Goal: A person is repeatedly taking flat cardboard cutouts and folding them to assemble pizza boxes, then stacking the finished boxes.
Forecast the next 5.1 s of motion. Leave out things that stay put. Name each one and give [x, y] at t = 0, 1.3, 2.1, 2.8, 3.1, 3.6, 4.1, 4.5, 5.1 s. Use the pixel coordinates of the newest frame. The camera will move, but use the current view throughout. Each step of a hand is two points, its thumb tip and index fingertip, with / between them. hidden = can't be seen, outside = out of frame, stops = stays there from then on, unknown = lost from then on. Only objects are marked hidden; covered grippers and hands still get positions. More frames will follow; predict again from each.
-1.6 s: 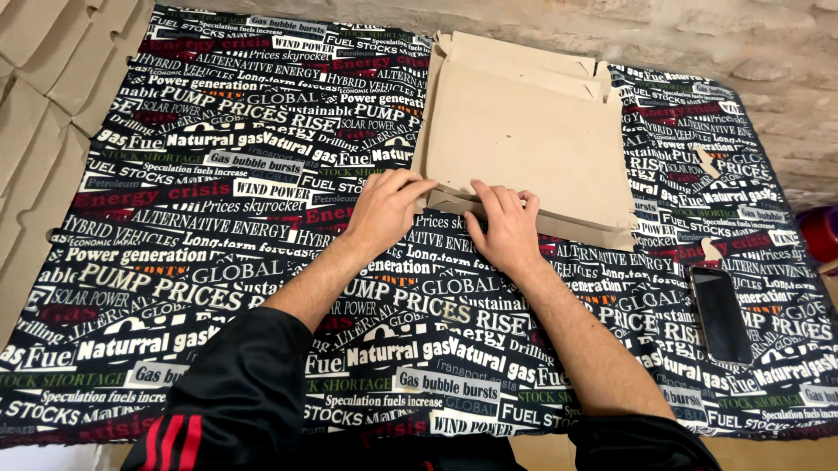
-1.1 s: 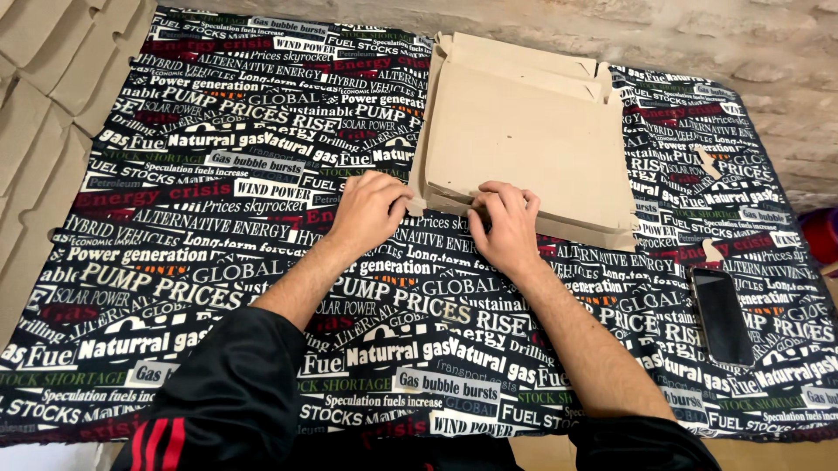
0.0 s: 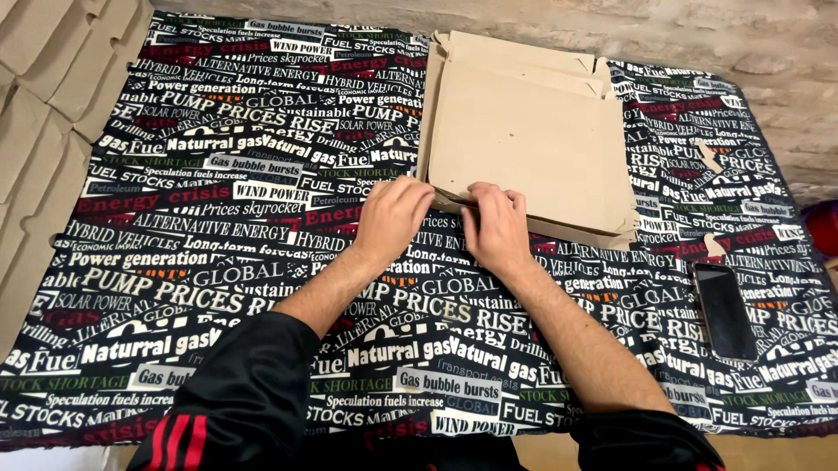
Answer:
brown cardboard pizza box: [526, 144] [476, 147] [477, 144] [487, 141] [486, 144] [457, 159] [463, 134] [478, 128] [482, 129]
left hand: [432, 195]/[432, 191] [349, 165]/[364, 158] [362, 188]/[365, 183] [391, 188]/[394, 186] [360, 177]/[382, 165] [347, 184]/[361, 159] [435, 221]/[435, 211] [356, 170]/[366, 145] [350, 173]/[355, 157]
right hand: [465, 209]/[467, 197] [486, 203]/[487, 205] [492, 207]/[489, 207] [488, 207]/[485, 207] [467, 222]/[464, 206] [461, 236]/[451, 237] [454, 233]/[457, 209] [501, 224]/[491, 214] [489, 210]/[484, 200]

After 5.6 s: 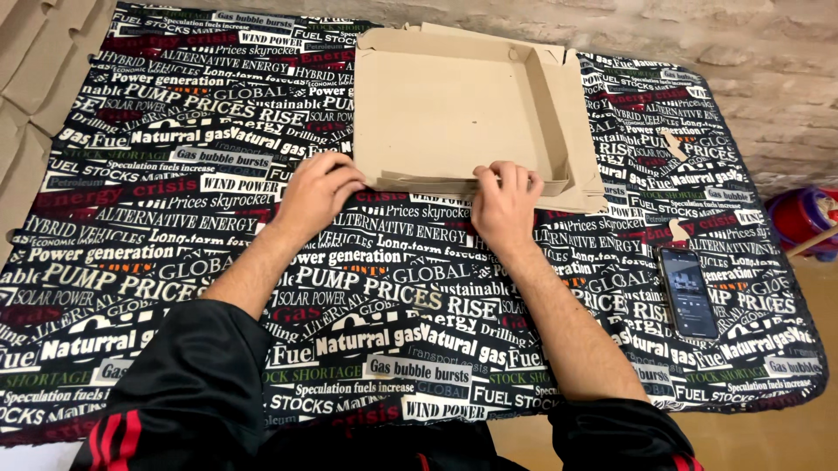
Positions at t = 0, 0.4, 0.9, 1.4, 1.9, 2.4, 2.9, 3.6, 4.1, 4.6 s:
brown cardboard pizza box: [461, 114] [463, 115] [469, 115] [466, 117] [406, 117] [438, 124] [443, 115] stops
left hand: [361, 181]/[359, 181] [372, 186]/[369, 185] [389, 187]/[388, 187] [341, 163]/[349, 143] [344, 170]/[338, 166] [366, 177]/[380, 172] [347, 175]/[347, 170] [351, 194]/[349, 174] [362, 195]/[359, 169] [352, 188]/[353, 174]
right hand: [489, 191]/[478, 173] [456, 194]/[457, 188] [451, 192]/[453, 187] [454, 197]/[442, 194] [469, 186]/[464, 168] [456, 207]/[441, 187] [454, 195]/[443, 184] [445, 201]/[442, 178] [443, 202]/[442, 177] [447, 195]/[446, 184]

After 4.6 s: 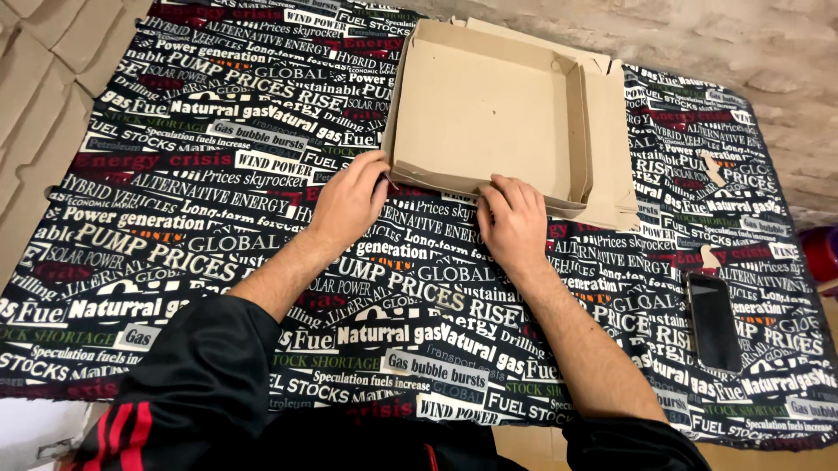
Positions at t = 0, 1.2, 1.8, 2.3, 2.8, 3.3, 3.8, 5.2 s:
brown cardboard pizza box: [490, 115] [491, 116] [492, 116] [493, 112] [502, 123] [539, 102] [523, 133] [509, 125]
left hand: [387, 181]/[390, 167] [397, 172]/[395, 170] [388, 179]/[396, 171] [391, 182]/[394, 174] [405, 191]/[407, 173] [420, 205]/[408, 164] [391, 192]/[393, 156] [408, 162]/[413, 144]
right hand: [482, 198]/[483, 187] [473, 195]/[476, 195] [428, 180]/[422, 165] [458, 124]/[460, 112] [441, 141]/[439, 132] [688, 92]/[689, 90] [654, 178]/[654, 172] [587, 208]/[604, 193]

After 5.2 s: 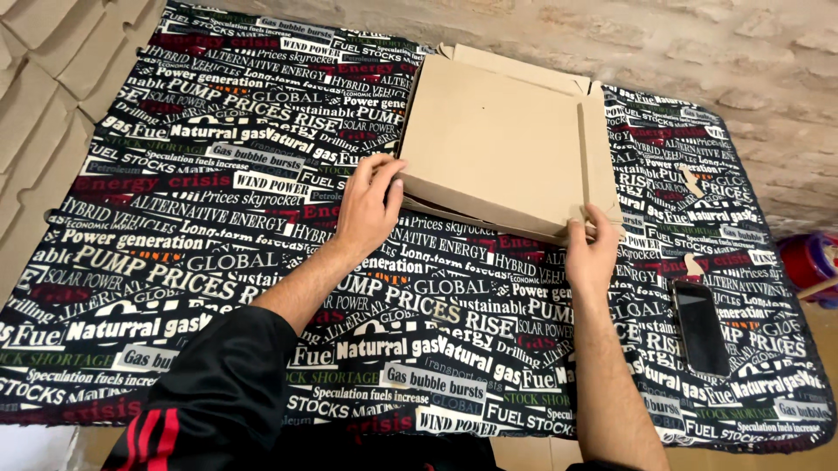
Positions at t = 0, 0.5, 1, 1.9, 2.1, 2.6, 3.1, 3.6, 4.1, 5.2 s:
brown cardboard pizza box: [495, 144] [493, 143] [493, 156] outside outside outside outside hidden hidden hidden
brown cardboard pizza box cutout: hidden hidden hidden [375, 216] [375, 216] [375, 216] [375, 216] [375, 216] [513, 124] [491, 130]
left hand: [399, 181]/[404, 163] [422, 201]/[411, 177] [389, 202]/[394, 172] unknown
right hand: [571, 221]/[587, 207] [561, 221]/[575, 206] [607, 219]/[597, 209] [581, 213]/[574, 205] unknown

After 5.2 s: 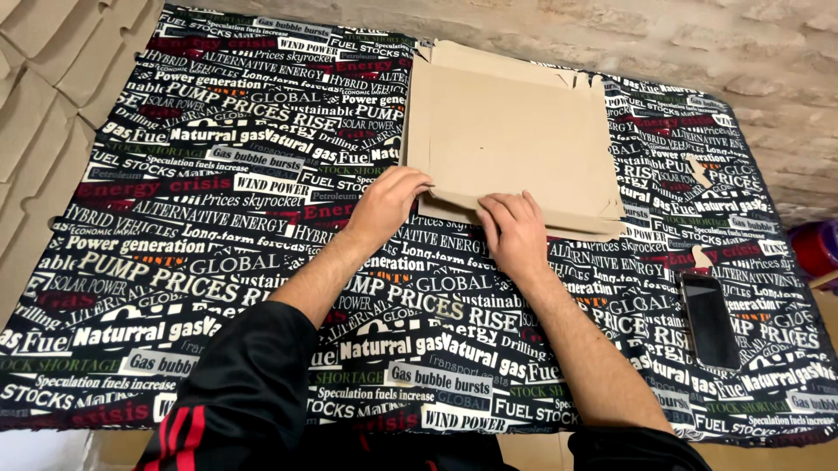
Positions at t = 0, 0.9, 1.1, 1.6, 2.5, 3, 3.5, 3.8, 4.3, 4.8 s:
left hand: [425, 186]/[431, 183] [416, 203]/[419, 200] [416, 203]/[419, 199] [432, 213]/[444, 184] [423, 206]/[420, 191] [432, 209]/[437, 190] [440, 215]/[451, 197] [425, 207]/[433, 188] [429, 202]/[435, 199] [430, 201]/[423, 197]
right hand: [479, 212]/[481, 200] [496, 204]/[500, 198] [494, 206]/[499, 193] [476, 217]/[478, 198] [471, 221]/[482, 189] [470, 224]/[482, 189] [469, 228]/[472, 203] [472, 223]/[469, 211] [471, 218]/[471, 207] [489, 205]/[488, 202]

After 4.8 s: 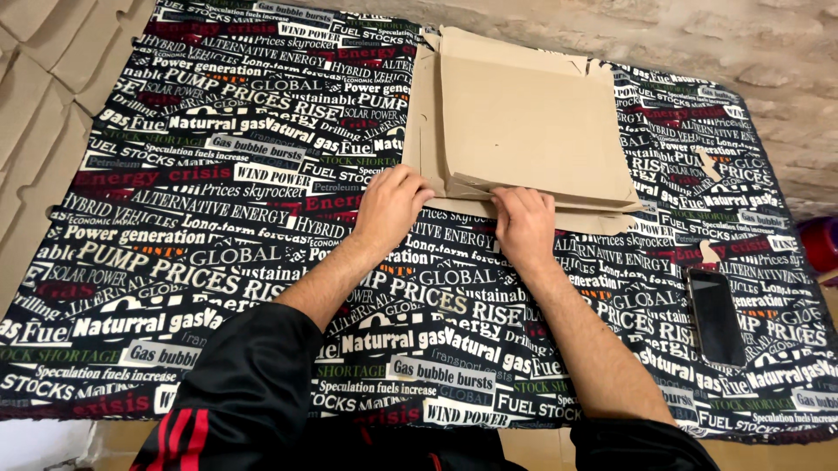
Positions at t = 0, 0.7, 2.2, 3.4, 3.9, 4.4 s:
brown cardboard pizza box cutout: [534, 128] [529, 133] [469, 133] [406, 148] [528, 149] [528, 147]
left hand: [433, 193]/[427, 189] [436, 190]/[434, 186] [388, 170]/[394, 168] [322, 155]/[294, 127] [432, 192]/[442, 188] [365, 158]/[370, 147]
right hand: [494, 198]/[493, 194] [481, 202]/[480, 197] [490, 205]/[490, 203] [508, 198]/[502, 192] [479, 226]/[481, 203] [509, 209]/[494, 196]

